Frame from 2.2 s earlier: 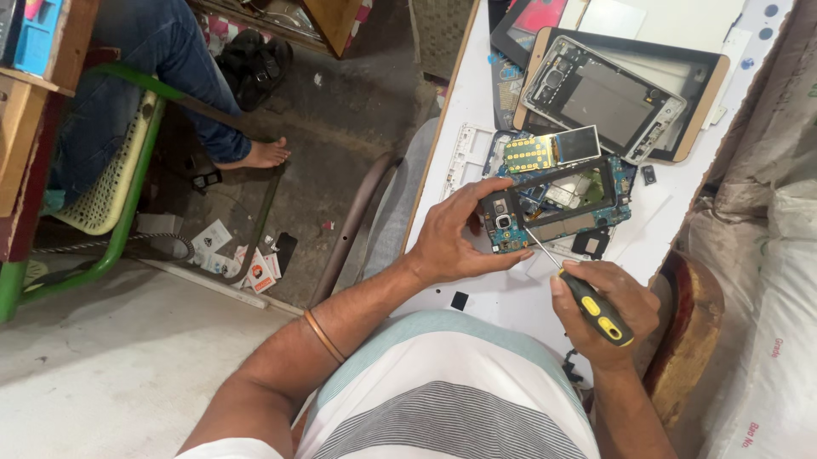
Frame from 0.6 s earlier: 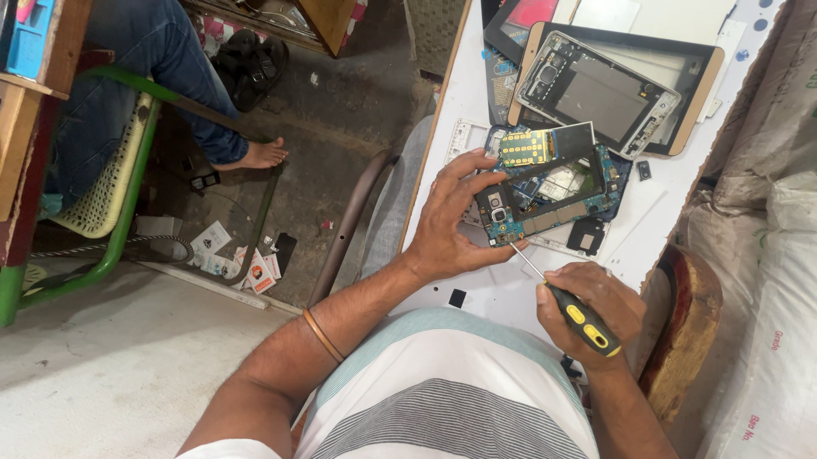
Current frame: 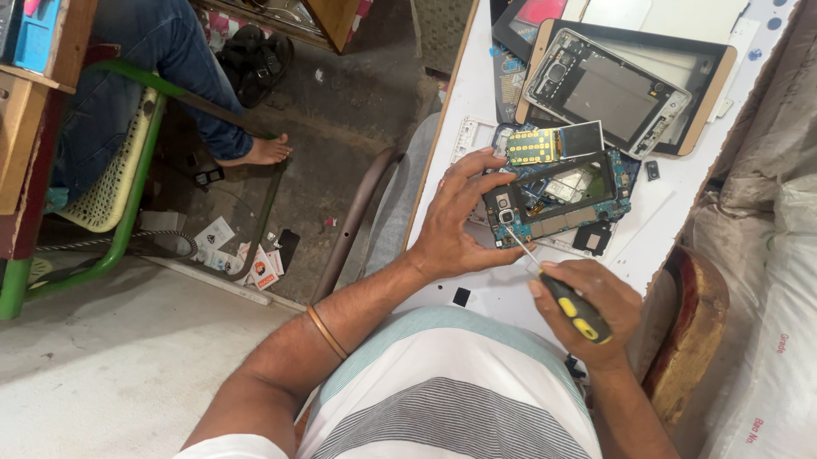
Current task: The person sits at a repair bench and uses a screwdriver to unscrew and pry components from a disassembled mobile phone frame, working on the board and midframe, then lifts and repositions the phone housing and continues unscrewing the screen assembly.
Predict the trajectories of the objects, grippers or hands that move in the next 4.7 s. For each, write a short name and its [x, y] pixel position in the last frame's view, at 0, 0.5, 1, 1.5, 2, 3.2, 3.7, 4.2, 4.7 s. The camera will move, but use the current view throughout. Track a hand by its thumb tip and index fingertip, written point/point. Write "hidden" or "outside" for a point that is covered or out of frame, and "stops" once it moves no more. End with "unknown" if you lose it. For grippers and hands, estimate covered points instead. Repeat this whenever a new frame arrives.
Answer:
black and yellow screwdriver: [562, 292] [552, 289] [571, 286] stops
right hand: [536, 281]/[550, 265] [531, 283]/[543, 264] [550, 277]/[560, 259] [555, 276]/[565, 258] stops

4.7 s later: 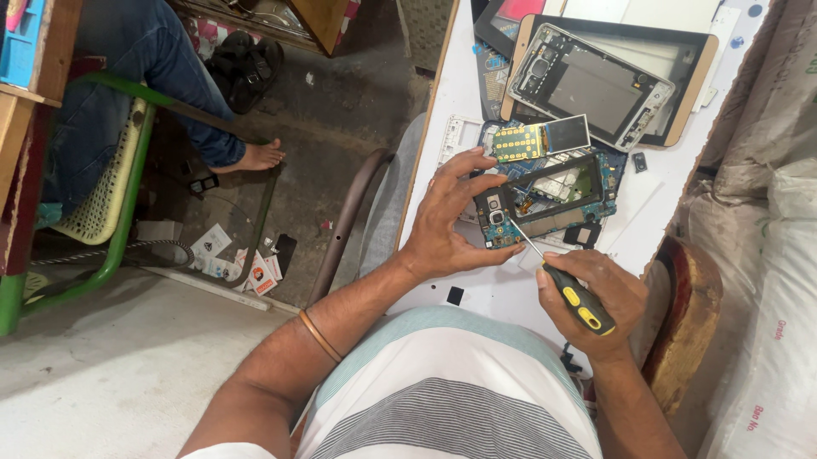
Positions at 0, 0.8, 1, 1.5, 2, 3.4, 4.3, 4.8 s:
black phone midframe with blue circuit board: [545, 201] [547, 198] [547, 198] [546, 198] [546, 197] [529, 187] [532, 183] [532, 181]
black and yellow screwdriver: [564, 283] [561, 287] [563, 288] [559, 291] [579, 282] [649, 259] [658, 254] [673, 254]
left hand: [515, 250]/[503, 180] [513, 249]/[504, 179] [513, 248]/[504, 178] [515, 252]/[505, 180] [515, 249]/[505, 177] [505, 240]/[488, 167] stops
right hand: [543, 270]/[556, 257] [540, 277]/[547, 257] [539, 278]/[548, 258] [535, 284]/[542, 264] [554, 273]/[561, 252] [622, 248]/[639, 238] [633, 240]/[647, 230] [654, 239]/[663, 229]

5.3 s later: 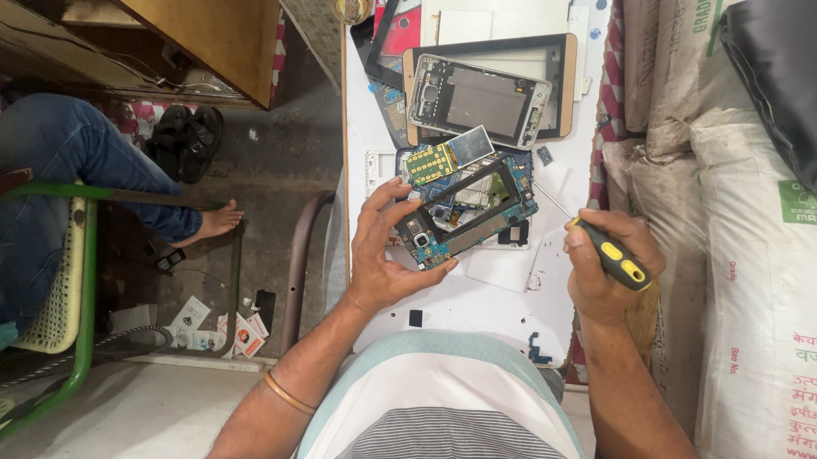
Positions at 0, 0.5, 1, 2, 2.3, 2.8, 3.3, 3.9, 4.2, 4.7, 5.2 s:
black and yellow screwdriver: [596, 240] [579, 235] [581, 236] [577, 235] [584, 231] [580, 235] [582, 233] stops
right hand: [576, 232]/[585, 218] [556, 227]/[570, 212] [558, 228]/[573, 213] [553, 229]/[567, 214] [561, 224]/[574, 211] [558, 227]/[572, 210] [560, 225]/[573, 209] [559, 223]/[572, 208] stops

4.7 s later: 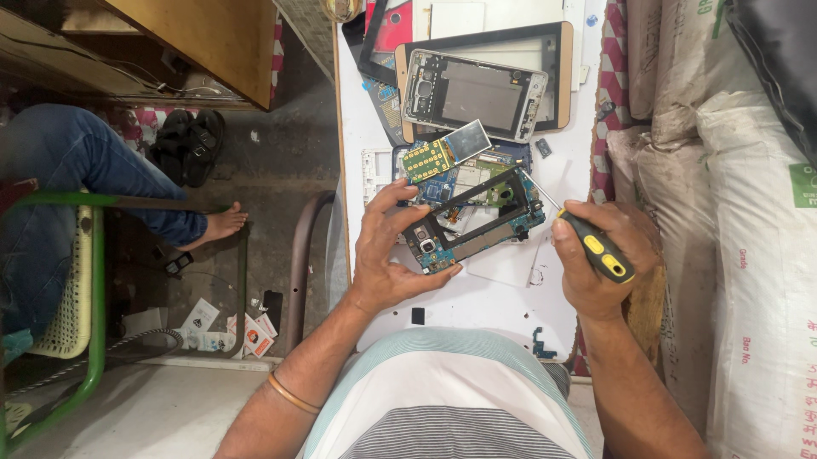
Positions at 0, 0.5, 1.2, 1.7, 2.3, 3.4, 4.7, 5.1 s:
black phone midframe with blue circuit board: [474, 219] [469, 216] [467, 216] [467, 217] [463, 211] [453, 202] stops
left hand: [457, 270]/[427, 212] [455, 269]/[422, 209] [453, 268]/[420, 208] [453, 268]/[422, 209] [451, 264]/[419, 206] [444, 257]/[405, 197] stops

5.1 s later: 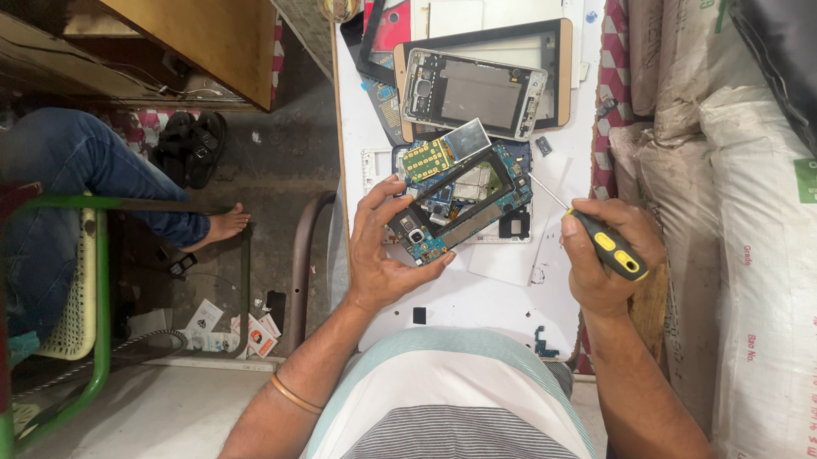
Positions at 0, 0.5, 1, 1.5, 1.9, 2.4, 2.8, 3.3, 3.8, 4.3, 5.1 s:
black phone midframe with blue circuit board: [460, 204] [452, 198] [448, 193] [445, 189] [445, 190] [444, 189] [444, 189] [442, 188] [444, 186] [449, 188] [455, 190]
black and yellow screwdriver: [592, 229] [583, 234] [582, 234] [563, 240] [556, 240] [568, 233] [573, 228] [536, 253] [526, 267] [524, 277] [519, 277]
left hand: [449, 259]/[411, 198] [445, 255]/[405, 194] [441, 249]/[399, 189] [440, 245]/[393, 184] [441, 245]/[396, 183] [441, 246]/[396, 184] [440, 246]/[394, 184] [441, 245]/[391, 184] [444, 242]/[390, 182] [448, 246]/[397, 184] [453, 248]/[405, 185]
right hand: [570, 217]/[577, 210] [562, 222]/[570, 210] [562, 221]/[570, 211] [540, 227]/[552, 212] [535, 231]/[548, 216] [548, 224]/[558, 209] [555, 219]/[565, 206] [515, 239]/[531, 226] [505, 255]/[518, 243] [501, 264]/[513, 251] [499, 269]/[505, 253]

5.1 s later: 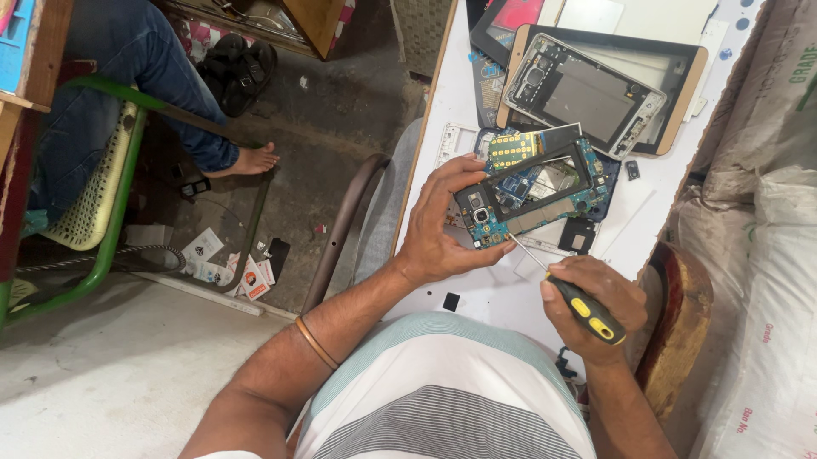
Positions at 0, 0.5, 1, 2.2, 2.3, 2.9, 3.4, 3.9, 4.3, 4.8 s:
black phone midframe with blue circuit board: [530, 194] [536, 201] [539, 205] [541, 207] [541, 207] [544, 216] [542, 209] stops
black and yellow screwdriver: [569, 295] [580, 292] [563, 298] [565, 288] [564, 288] [569, 296] [572, 300] [591, 293] [589, 290] [559, 294]
left hand: [509, 250]/[483, 176] [511, 255]/[493, 183] [510, 259]/[497, 186] [514, 260]/[499, 186] [514, 260]/[499, 186] [516, 265]/[504, 195] [514, 261]/[500, 188] stops
right hand: [550, 282]/[561, 268] [555, 280]/[564, 264] [540, 288]/[549, 272] [543, 280]/[555, 262] [540, 278]/[553, 262] [546, 285]/[558, 267] [548, 289]/[557, 273] [567, 283]/[575, 267] [562, 282]/[570, 266] [537, 292]/[552, 277]

